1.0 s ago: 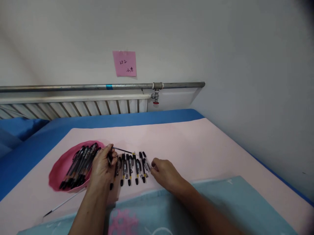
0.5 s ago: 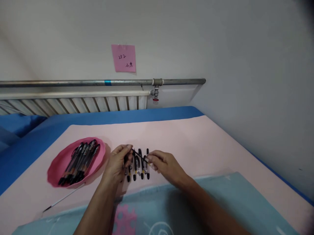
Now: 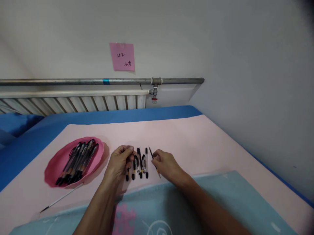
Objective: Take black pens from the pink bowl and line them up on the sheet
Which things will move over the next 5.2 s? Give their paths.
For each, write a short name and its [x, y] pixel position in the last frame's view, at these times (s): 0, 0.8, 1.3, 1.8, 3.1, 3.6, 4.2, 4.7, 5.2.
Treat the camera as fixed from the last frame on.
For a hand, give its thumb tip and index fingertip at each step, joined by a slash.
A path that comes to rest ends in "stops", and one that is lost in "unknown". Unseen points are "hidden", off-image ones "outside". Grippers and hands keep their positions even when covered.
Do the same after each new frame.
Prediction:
black pen cap: hidden hidden [134, 161] [144, 164] [151, 158] stops
black pen with clear barrel: hidden hidden hidden hidden hidden [127, 150] [140, 170] [141, 165] [141, 164]
black pen cap: hidden hidden hidden hidden hidden [125, 131] [111, 147] [122, 158] [121, 158]
left hand: [136, 147]/[134, 150] [149, 151]/[148, 149] [140, 148]/[141, 143] [146, 149]/[146, 144] [90, 152]/[87, 152] [126, 144]/[127, 143] [114, 140]/[113, 140] [130, 145]/[133, 145] [129, 143]/[132, 142]
right hand: [154, 160]/[151, 159] [146, 158]/[146, 155] [154, 166]/[153, 167] [148, 163]/[146, 164] [152, 156]/[153, 160] [149, 156]/[147, 160] [142, 172]/[140, 176] [143, 168]/[143, 175] [142, 168]/[143, 169]

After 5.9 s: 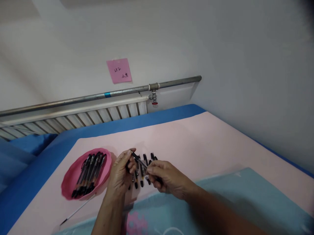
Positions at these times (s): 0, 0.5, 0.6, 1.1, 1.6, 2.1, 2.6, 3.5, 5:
black pen with clear barrel: [146, 167] [147, 165] [148, 163] [147, 167] [164, 159] [164, 170] [160, 167] stops
thin black ink refill: hidden hidden hidden hidden [124, 156] [133, 159] [147, 166] hidden hidden
black pen cap: [127, 167] [118, 163] [119, 163] [129, 168] [112, 165] [121, 166] [134, 169] [142, 173] [150, 172]
left hand: [132, 151]/[135, 149] [119, 150]/[119, 151] [121, 152]/[119, 152] [133, 151]/[134, 150] [112, 151]/[112, 151] [122, 151]/[122, 151] [139, 154]/[138, 156] [146, 161]/[146, 155] [150, 159]/[150, 154]
right hand: [148, 168]/[149, 173] [149, 169]/[153, 169] [150, 166]/[153, 169] [149, 169]/[150, 174] [166, 161]/[166, 164] [161, 165]/[160, 165] [157, 163]/[155, 167] [158, 161]/[155, 163] [156, 167]/[154, 170]

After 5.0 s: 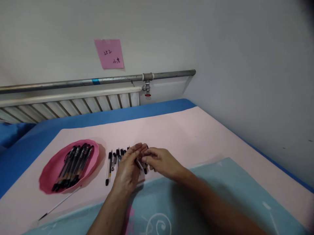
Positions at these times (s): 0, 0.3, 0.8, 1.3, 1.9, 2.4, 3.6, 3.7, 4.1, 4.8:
black pen cap: [140, 163] [148, 153] [155, 154] [154, 153] [152, 154] [152, 153] hidden hidden hidden hidden
black pen with clear barrel: hidden hidden hidden hidden hidden hidden [131, 154] [135, 154] [134, 167] [136, 162]
black pen cap: hidden hidden hidden hidden hidden hidden [126, 135] [131, 136] [97, 146] [112, 151]
left hand: [140, 150]/[140, 145] [137, 146]/[137, 142] [127, 144]/[127, 143] [119, 143]/[120, 142] [111, 143]/[111, 141] [78, 148]/[79, 145] [128, 145]/[127, 144] [132, 145]/[134, 144] [103, 141]/[102, 141] [123, 144]/[124, 143]
right hand: [146, 158]/[143, 160] [149, 153]/[147, 152] [155, 150]/[154, 151] [157, 154]/[155, 157] [155, 153]/[153, 154] [154, 153]/[151, 154] [138, 161]/[134, 163] [136, 163]/[134, 167] [138, 173]/[138, 178] [137, 171]/[141, 170]

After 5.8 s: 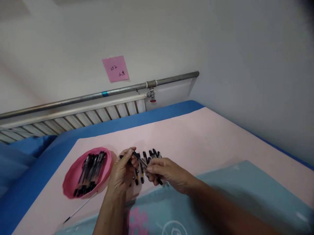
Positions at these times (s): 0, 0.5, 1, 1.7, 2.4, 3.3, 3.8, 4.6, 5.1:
black pen with clear barrel: [148, 168] [149, 166] [153, 162] [166, 163] stops
thin black ink refill: hidden hidden [119, 154] [133, 157] [165, 152] hidden hidden hidden hidden
black pen cap: [124, 158] [126, 158] [105, 163] [117, 162] [122, 160] [146, 164] [142, 162] [161, 153] [169, 158]
left hand: [133, 150]/[134, 148] [134, 150]/[135, 149] [105, 150]/[106, 151] [121, 149]/[121, 150] [131, 150]/[130, 150] [154, 158]/[154, 163] [152, 157]/[153, 159] [148, 152]/[150, 149] [101, 155]/[100, 153]
right hand: [148, 169]/[149, 173] [150, 167]/[150, 171] [156, 162]/[156, 163] [165, 157]/[165, 159] [170, 158]/[166, 160] [157, 163]/[153, 162] [176, 163]/[174, 166] [162, 157]/[160, 157] [169, 153]/[168, 156]

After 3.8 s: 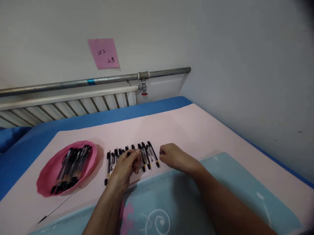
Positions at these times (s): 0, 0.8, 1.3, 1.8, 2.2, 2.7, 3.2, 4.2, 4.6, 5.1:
black pen cap: [130, 155] [150, 146] [157, 150] stops
black pen with clear barrel: hidden hidden hidden hidden hidden [133, 149] [135, 163] stops
black pen cap: hidden hidden hidden hidden hidden [124, 136] [97, 148] [113, 162] stops
left hand: [141, 149]/[141, 151] [136, 145]/[138, 141] [84, 148]/[83, 146] [75, 159]/[75, 158] [87, 159]/[80, 161] [133, 148]/[132, 148] [97, 141]/[97, 144] [120, 143]/[123, 142] stops
right hand: [164, 155]/[162, 158] [150, 150]/[148, 150] [158, 146]/[157, 149] [159, 145]/[156, 147] [159, 144]/[156, 146] [139, 159]/[136, 161] [140, 169]/[139, 173] [136, 165]/[137, 170] [136, 163]/[138, 165] [137, 160]/[136, 165]

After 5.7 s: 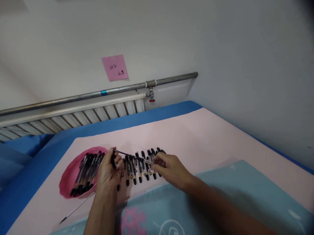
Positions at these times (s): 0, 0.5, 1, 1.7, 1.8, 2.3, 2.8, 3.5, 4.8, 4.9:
black pen with clear barrel: [150, 163] [172, 157] [170, 161] stops
thin black ink refill: [126, 154] [129, 158] [151, 166] [174, 158] [173, 159] [172, 159] [172, 159] hidden hidden hidden
black pen cap: [113, 163] [118, 163] [133, 166] [133, 168] [136, 169] [151, 175] [147, 174] [161, 161] [170, 155] hidden
left hand: [114, 148]/[115, 149] [120, 149]/[120, 150] [138, 152]/[138, 153] [139, 153]/[139, 153] [143, 154]/[143, 154] [157, 159]/[158, 168] [152, 163]/[154, 157] [149, 154]/[148, 150] unknown
right hand: [154, 165]/[153, 165] [174, 156]/[173, 158] [169, 155]/[167, 159] [175, 157]/[172, 158] [174, 155]/[172, 157] [159, 163]/[154, 162] [179, 161]/[176, 163] [161, 161]/[160, 159] [170, 149]/[170, 152] [165, 153]/[164, 156]

